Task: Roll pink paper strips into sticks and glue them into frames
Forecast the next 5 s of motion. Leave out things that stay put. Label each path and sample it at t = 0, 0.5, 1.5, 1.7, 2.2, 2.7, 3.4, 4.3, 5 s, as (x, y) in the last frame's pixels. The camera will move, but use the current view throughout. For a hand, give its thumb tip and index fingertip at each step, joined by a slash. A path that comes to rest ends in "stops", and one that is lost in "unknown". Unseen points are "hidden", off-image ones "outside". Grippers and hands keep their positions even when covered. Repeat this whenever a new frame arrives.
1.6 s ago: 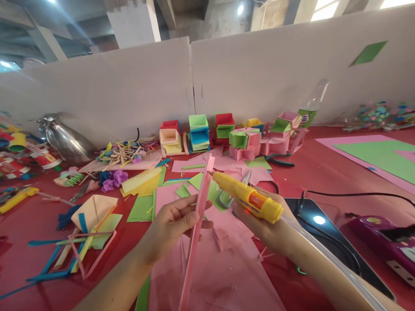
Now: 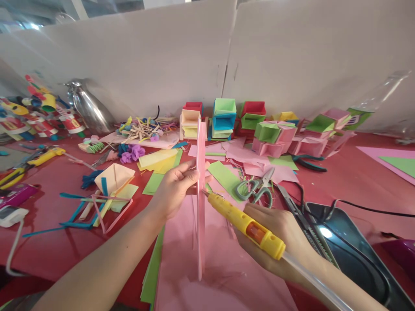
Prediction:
folded pink paper strip: (201, 197) (192, 185) (176, 163) (174, 161) (169, 159) (169, 159) (164, 160) (174, 168) (190, 172)
yellow hot glue gun: (245, 225) (237, 232) (232, 242) (232, 242) (232, 242) (232, 245) (231, 247) (268, 187) (284, 198)
left hand: (204, 170)/(208, 159) (192, 161)/(195, 151) (173, 150)/(175, 140) (169, 148)/(172, 140) (164, 145)/(168, 137) (164, 144)/(168, 136) (157, 142)/(161, 134) (165, 147)/(166, 138) (175, 156)/(175, 146)
right hand: (241, 230)/(251, 236) (234, 237)/(245, 240) (236, 242)/(244, 247) (235, 242)/(244, 248) (238, 246)/(241, 247) (235, 244)/(246, 249) (236, 245)/(246, 250) (285, 191)/(283, 186) (221, 231)/(225, 218)

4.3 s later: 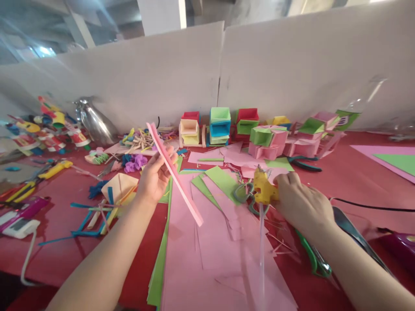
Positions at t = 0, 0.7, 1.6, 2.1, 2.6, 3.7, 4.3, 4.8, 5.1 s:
folded pink paper strip: (174, 175) (189, 178) (181, 169) (185, 162) (176, 158) (176, 172) (164, 176) (186, 172) (191, 179)
yellow hot glue gun: (263, 188) (276, 197) stops
left hand: (166, 156)/(166, 148) (175, 164)/(174, 154) (172, 163)/(176, 154) (212, 191)/(218, 184) (212, 194)/(216, 189) (218, 198)/(221, 201) (223, 203)/(227, 201) (190, 170)/(194, 167) (209, 187)/(213, 184)
right hand: (279, 192)/(277, 187) (220, 231)/(223, 220) (226, 218)/(225, 226) (229, 214)/(221, 211) (228, 215)/(223, 215) (228, 219)/(225, 212) (229, 214)/(227, 219) (237, 205)/(238, 218) (232, 211)/(227, 213)

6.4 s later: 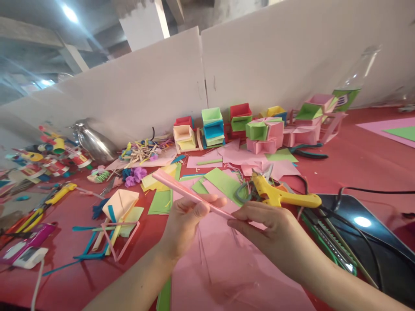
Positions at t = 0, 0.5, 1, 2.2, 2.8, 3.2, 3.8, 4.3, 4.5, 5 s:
folded pink paper strip: (201, 200) (175, 192) (216, 233) (215, 243) (217, 232) (209, 231) (210, 234) (213, 235) (208, 243) (212, 247)
left hand: (208, 204)/(213, 198) (171, 177)/(176, 174) (217, 203)/(234, 215) (227, 210)/(239, 228) (224, 205)/(241, 224) (220, 202)/(221, 216) (221, 200)/(221, 213) (232, 211)/(231, 225) (226, 214)/(232, 228) (204, 270)/(213, 293)
right hand: (231, 218)/(231, 230) (205, 214)/(196, 198) (223, 202)/(227, 211) (228, 187)/(230, 206) (228, 193)/(237, 212) (229, 193)/(227, 200) (229, 187)/(225, 196) (231, 181)/(230, 192) (219, 194)/(226, 204) (224, 207)/(228, 212)

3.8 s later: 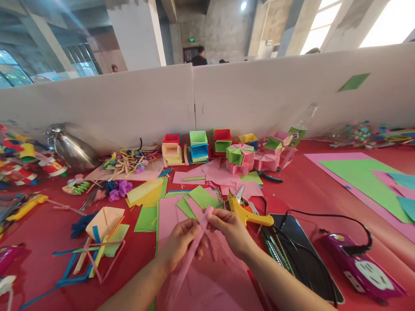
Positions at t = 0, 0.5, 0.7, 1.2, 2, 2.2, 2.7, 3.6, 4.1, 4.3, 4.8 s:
folded pink paper strip: (191, 254) (194, 254) (189, 262) (192, 265) (210, 254) (206, 258) (213, 265) (209, 305) outside outside outside
left hand: (201, 224)/(201, 234) (209, 234)/(208, 243) (204, 238)/(208, 246) (185, 285)/(191, 302) (185, 296)/outside (179, 301)/outside (160, 304)/outside (169, 246)/(177, 246) (154, 270)/(164, 264) outside/(171, 305) outside
right hand: (208, 214)/(204, 220) (210, 209)/(209, 216) (200, 221)/(205, 227) (203, 232)/(206, 234) (191, 265)/(192, 261) (208, 241)/(209, 240) (241, 229)/(237, 231) outside outside outside outside

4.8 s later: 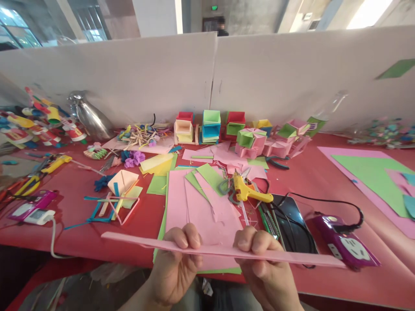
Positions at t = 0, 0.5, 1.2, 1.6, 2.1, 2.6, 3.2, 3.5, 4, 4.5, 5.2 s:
folded pink paper strip: (219, 251) (217, 254) (200, 262) (190, 215) (189, 197) (191, 199) (191, 204) (192, 206) (192, 203) (192, 202) (198, 204)
left hand: (182, 247)/(181, 246) (182, 235)/(185, 250) (192, 247)/(194, 252) (178, 211)/(180, 215) (183, 194)/(180, 199) (181, 199)/(182, 202) (179, 204)/(182, 209) (181, 204)/(182, 209) (183, 202)/(180, 209) (186, 195)/(188, 203) (196, 203)/(196, 213)
right hand: (257, 263)/(255, 255) (253, 241)/(244, 250) (215, 246)/(214, 249) (206, 213)/(206, 217) (201, 199)/(203, 202) (205, 201)/(203, 204) (208, 206)/(201, 206) (209, 206)/(205, 209) (205, 203)/(205, 209) (200, 201)/(203, 207) (202, 198)/(202, 204)

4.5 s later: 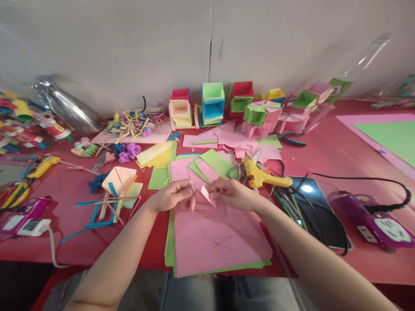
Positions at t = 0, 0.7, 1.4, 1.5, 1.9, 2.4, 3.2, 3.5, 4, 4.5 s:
folded pink paper strip: (200, 198) (209, 201) (203, 189) (201, 187) (204, 192) (203, 192) (205, 187) (215, 196) (214, 196) (221, 205)
left hand: (194, 191)/(196, 200) (206, 201)/(208, 212) (199, 193)/(206, 182) (198, 189)/(203, 176) (203, 193)/(211, 179) (201, 189)/(207, 183) (188, 184)/(189, 175) (209, 209)/(217, 201) (204, 212)/(212, 205) (216, 233)/(234, 231)
right hand: (211, 196)/(214, 202) (213, 194)/(213, 199) (213, 188)/(209, 185) (212, 189)/(207, 182) (212, 189)/(205, 186) (212, 187)/(203, 180) (216, 180)/(214, 189) (220, 182)/(222, 190) (221, 174)/(217, 188) (218, 183)/(222, 193)

